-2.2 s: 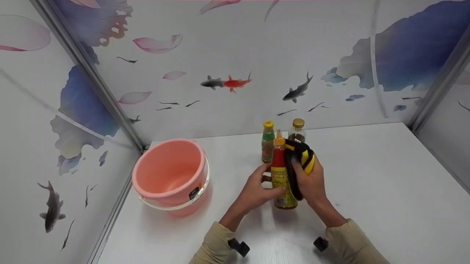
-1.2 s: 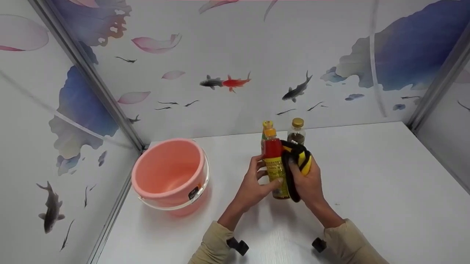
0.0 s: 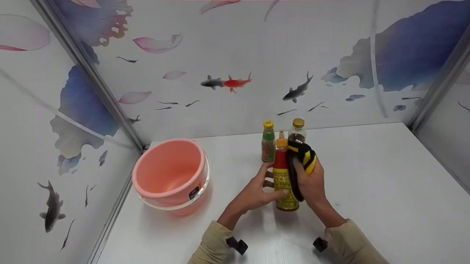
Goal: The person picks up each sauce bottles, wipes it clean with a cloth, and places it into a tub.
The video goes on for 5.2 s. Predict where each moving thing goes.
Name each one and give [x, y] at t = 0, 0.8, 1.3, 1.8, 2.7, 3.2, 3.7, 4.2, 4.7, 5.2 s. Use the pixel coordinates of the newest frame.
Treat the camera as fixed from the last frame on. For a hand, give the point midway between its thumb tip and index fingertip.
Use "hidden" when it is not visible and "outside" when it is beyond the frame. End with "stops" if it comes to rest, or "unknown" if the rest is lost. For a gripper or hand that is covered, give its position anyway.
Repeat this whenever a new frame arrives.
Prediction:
red sauce squeeze bottle with orange nozzle: [284, 177] [280, 170] [271, 160] [275, 163] [281, 172] [283, 178] [281, 172] [275, 162] [275, 163] [275, 166]
left hand: [286, 176] [282, 169] [273, 162] [277, 166] [285, 172] [287, 178] [282, 171] [277, 164] stops

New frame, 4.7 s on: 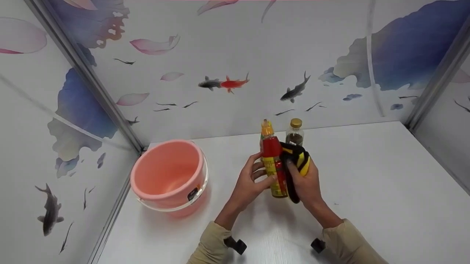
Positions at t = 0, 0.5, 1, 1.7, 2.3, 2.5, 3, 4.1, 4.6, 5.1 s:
red sauce squeeze bottle with orange nozzle: [273, 163] [273, 166] [278, 171] [280, 171] [281, 171] [281, 172] [283, 176] [275, 166] [270, 160] [273, 162]
left hand: [274, 164] [276, 166] [279, 170] [280, 169] [282, 171] [282, 172] [283, 174] [275, 164] [270, 163] [277, 166]

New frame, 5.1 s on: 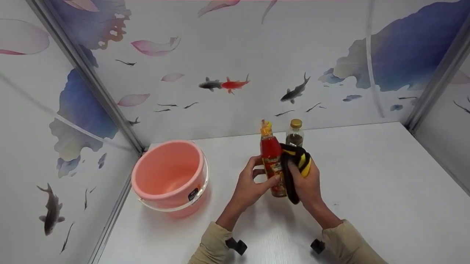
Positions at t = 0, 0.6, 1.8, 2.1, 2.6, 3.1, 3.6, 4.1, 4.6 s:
red sauce squeeze bottle with orange nozzle: [273, 162] [281, 175] [270, 160] [272, 162] [272, 168] [278, 176] [280, 177] [276, 170] [261, 156]
yellow and black cloth: [295, 165] [300, 163] [294, 164] [294, 165] [293, 167] [295, 166] [298, 163] [295, 164] [287, 173]
left hand: [277, 166] [282, 174] [270, 161] [273, 163] [277, 166] [284, 175] [282, 171] [278, 166] [262, 154]
right hand: [293, 159] [297, 156] [292, 159] [292, 159] [291, 161] [293, 159] [296, 157] [293, 158] [285, 164]

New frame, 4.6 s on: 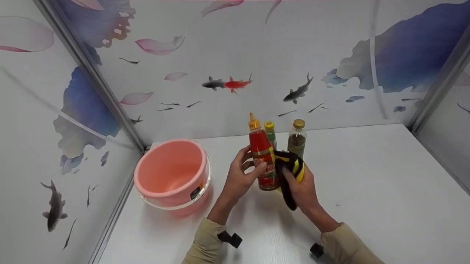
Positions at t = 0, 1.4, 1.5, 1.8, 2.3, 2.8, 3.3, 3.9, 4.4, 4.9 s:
red sauce squeeze bottle with orange nozzle: [263, 155] [189, 131] [185, 131] [180, 135] [185, 141] [185, 143] [185, 147] [185, 149] [185, 152] [184, 155]
yellow and black cloth: [289, 173] [279, 179] stops
left hand: [264, 154] [194, 134] [191, 134] [186, 135] [191, 139] stops
right hand: [287, 164] [281, 170] stops

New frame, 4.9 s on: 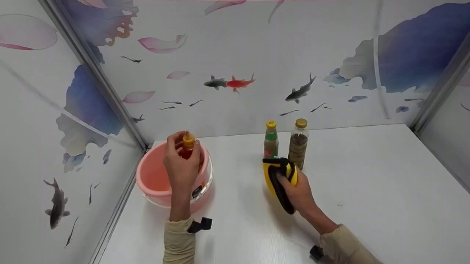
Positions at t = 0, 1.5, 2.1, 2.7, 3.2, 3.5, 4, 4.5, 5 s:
red sauce squeeze bottle with orange nozzle: [187, 153] [189, 157] [194, 166] stops
yellow and black cloth: [279, 181] [279, 182] [279, 181] [280, 181] [284, 179] [288, 176] [290, 178] [290, 179] [294, 175]
left hand: [196, 139] [201, 140] [216, 139] [243, 146] [258, 153] [262, 149] [269, 147] [273, 147] [275, 151]
right hand: [281, 171] [280, 173] [281, 172] [281, 172] [286, 170] [290, 167] [293, 167] [293, 168] [296, 166]

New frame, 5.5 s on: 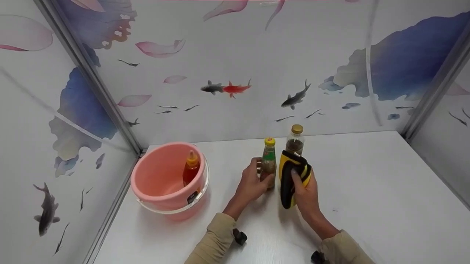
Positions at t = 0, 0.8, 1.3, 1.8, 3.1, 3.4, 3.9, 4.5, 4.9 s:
green-label sauce bottle with yellow cap: [268, 164] [281, 182] [273, 173] [272, 172] [270, 169] [272, 171] [277, 181] [281, 188] [281, 184]
left hand: [273, 166] [287, 183] [280, 175] [277, 173] [275, 171] [274, 172] [281, 185] [286, 191] [284, 185]
right hand: [296, 167] [294, 160] [286, 167] [284, 169] [286, 170] [287, 171] [290, 170] [294, 167] [295, 166]

